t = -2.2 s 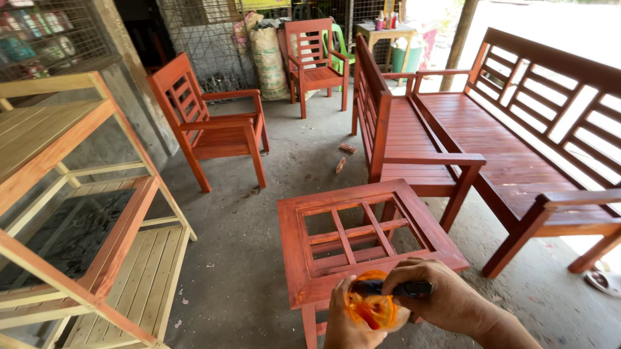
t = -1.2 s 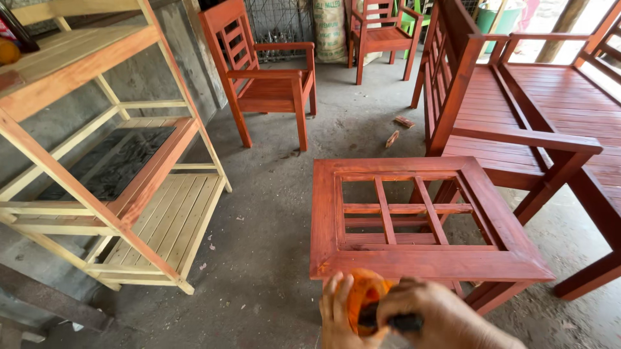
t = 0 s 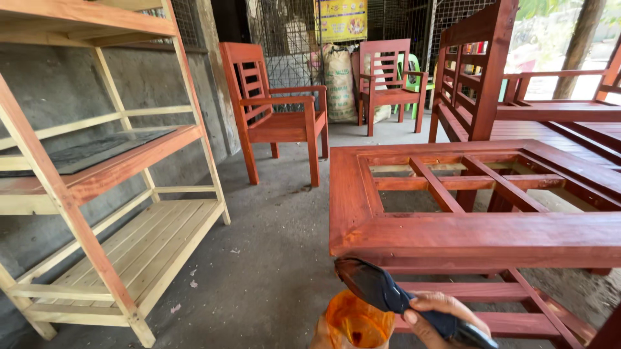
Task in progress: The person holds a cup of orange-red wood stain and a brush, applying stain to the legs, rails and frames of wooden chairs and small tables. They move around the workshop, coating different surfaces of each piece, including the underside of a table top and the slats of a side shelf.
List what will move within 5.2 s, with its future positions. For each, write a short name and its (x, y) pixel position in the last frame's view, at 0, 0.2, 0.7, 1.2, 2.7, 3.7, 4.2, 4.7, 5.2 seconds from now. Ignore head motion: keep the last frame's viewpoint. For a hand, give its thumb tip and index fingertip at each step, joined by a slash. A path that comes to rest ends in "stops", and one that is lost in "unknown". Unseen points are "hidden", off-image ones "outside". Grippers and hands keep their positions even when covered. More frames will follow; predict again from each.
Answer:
plastic cup of orange stain: (359, 323) (351, 316) (386, 310) (346, 310) (408, 302) (404, 313) (345, 320) (336, 315) (360, 310)
black paintbrush: (400, 300) (389, 289) (605, 291) (417, 296) outside (601, 295) (397, 302) (407, 211) outside
left hand: (376, 332)/(353, 290) (372, 332)/(349, 286) (405, 346)/(374, 289) (366, 340)/(339, 290) (437, 330)/(412, 271) (427, 337)/(404, 279) (375, 345)/(348, 288) (359, 345)/(340, 291) (383, 335)/(356, 281)
right hand: (406, 310)/(412, 303) (392, 301)/(399, 295) (595, 295)/(608, 300) (412, 310)/(414, 306) outside (576, 301)/(594, 296) (392, 322)/(391, 306) (413, 202)/(419, 195) outside

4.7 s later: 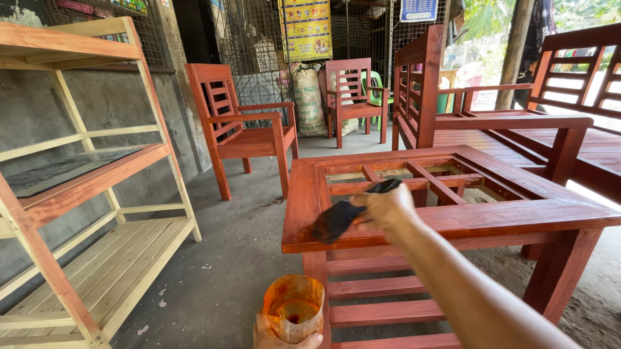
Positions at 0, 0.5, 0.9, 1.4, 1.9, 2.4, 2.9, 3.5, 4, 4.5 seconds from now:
plastic cup of orange stain: (294, 308) (316, 303) (317, 300) (296, 309) (269, 309) (277, 306) (281, 306) (283, 303) (282, 305) (295, 298)
black paintbrush: (350, 210) (556, 198) outside (395, 197) (362, 197) (355, 203) (353, 199) (354, 197) (360, 205) (369, 190)
left hand: (314, 332)/(298, 287) (336, 322)/(312, 278) (338, 321)/(318, 278) (316, 333)/(299, 287) (290, 332)/(260, 288) (300, 332)/(273, 283) (303, 331)/(276, 284) (304, 331)/(289, 284) (305, 330)/(278, 285) (316, 327)/(281, 282)
right hand: (355, 202)/(360, 196) (547, 187)/(553, 180) (581, 179)/(592, 172) (375, 194)/(391, 197) (351, 197)/(352, 189) (352, 212)/(343, 202) (348, 205)/(347, 196) (345, 198)/(350, 192) (354, 203)/(358, 200) (363, 196)/(364, 189)

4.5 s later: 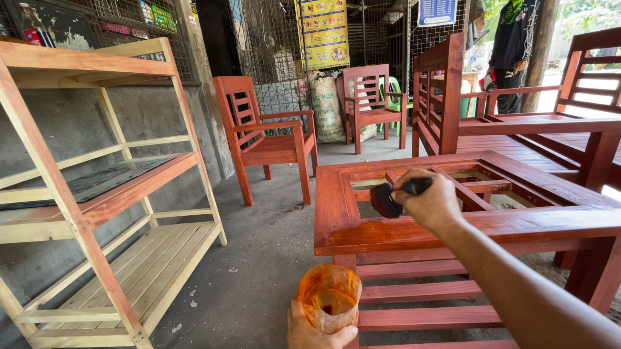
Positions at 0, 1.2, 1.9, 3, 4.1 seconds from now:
plastic cup of orange stain: (329, 298) (363, 280) (361, 287) (396, 299) (349, 330)
black paintbrush: (400, 194) (401, 199) (385, 204) (618, 196) (324, 237)
left hand: (351, 326)/(314, 282) (377, 318)/(330, 262) (377, 325)/(331, 269) (412, 325)/(378, 272) outside/(346, 289)
right hand: (394, 199)/(395, 193) (404, 209)/(400, 198) (389, 213)/(382, 203) (603, 183)/(618, 182) (313, 244)/(324, 238)

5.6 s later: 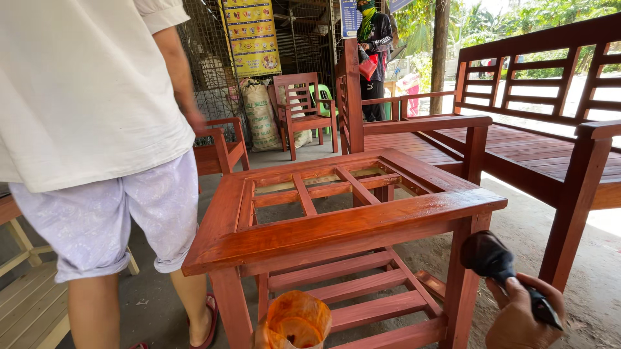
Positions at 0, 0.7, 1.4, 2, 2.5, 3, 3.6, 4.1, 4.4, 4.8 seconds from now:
plastic cup of orange stain: (296, 322) outside outside outside outside outside (261, 339) (266, 341) (269, 345) (270, 346)
black paintbrush: (508, 277) (338, 285) (289, 296) (321, 288) (434, 260) (280, 308) (493, 260) (471, 271) (474, 255) (461, 259)
left hand: (41, 185)/(34, 145) (248, 335)/(239, 316) (227, 348)/(221, 322) outside/(239, 323) outside/(254, 318) outside/(233, 323) outside/(274, 311) outside/(278, 318) outside/(279, 320) outside/(276, 323)
right hand: (515, 277)/(520, 277) (323, 294)/(326, 288) (290, 312)/(291, 305) (318, 305)/(321, 298) (428, 266)/(434, 269) (278, 335)/(276, 325) (487, 270)/(489, 272) (464, 287)/(467, 283) (466, 274)/(467, 269) (452, 266)/(458, 266)

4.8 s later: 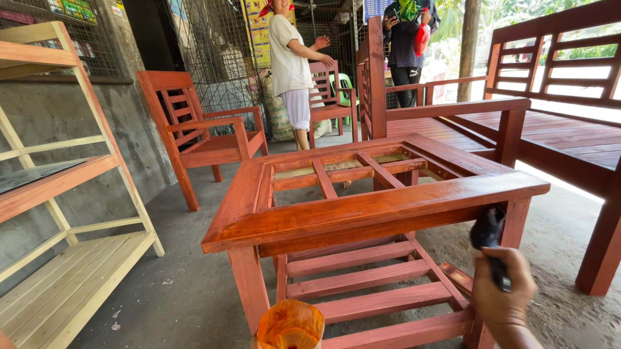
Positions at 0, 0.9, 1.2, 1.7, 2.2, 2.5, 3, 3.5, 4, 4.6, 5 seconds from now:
plastic cup of orange stain: (290, 328) outside outside outside outside outside outside outside outside outside outside
black paintbrush: (492, 246) (420, 260) (488, 229) (285, 291) (316, 272) (311, 281) (322, 273) (318, 295) outside outside outside
left hand: outside/(296, 306) outside/(255, 327) outside/(241, 327) outside/(237, 335) outside/(232, 339) outside/(230, 342) outside/(232, 338) outside/(233, 344) outside/(238, 348) outside/(252, 340) outside
right hand: (482, 254)/(489, 253) (421, 269)/(423, 266) (462, 251)/(470, 255) (281, 310)/(284, 304) (320, 283)/(325, 279) (314, 295)/(318, 292) (323, 288)/(326, 285) (328, 310)/(332, 301) outside outside outside

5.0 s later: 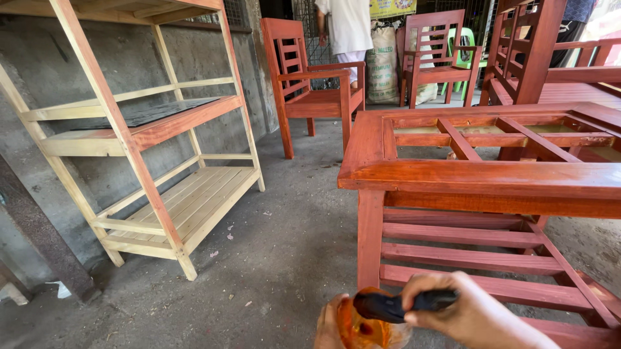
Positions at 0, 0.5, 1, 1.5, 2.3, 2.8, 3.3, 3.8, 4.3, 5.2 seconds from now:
plastic cup of orange stain: (376, 321) (330, 298) (333, 290) (326, 298) (320, 291) (324, 299) (329, 311) (320, 325) (321, 320) (322, 318)
black paintbrush: (403, 305) (395, 250) (394, 242) (383, 320) (385, 254) (377, 331) (407, 271) (390, 325) (387, 338) (397, 321)
left hand: (363, 318)/(343, 287) (349, 301)/(325, 263) (351, 309)/(314, 267) (344, 321)/(309, 282) (340, 315)/(307, 273) (345, 325)/(303, 286) (350, 336)/(305, 298) outside/(298, 313) outside/(294, 308) (341, 346)/(297, 304)
right hand: (405, 325)/(406, 313) (406, 294)/(397, 282) (401, 279)/(394, 271) (387, 341)/(386, 338) (406, 299)/(394, 282) outside (416, 290)/(414, 283) (405, 344)/(391, 337) outside/(389, 348) (406, 338)/(401, 332)

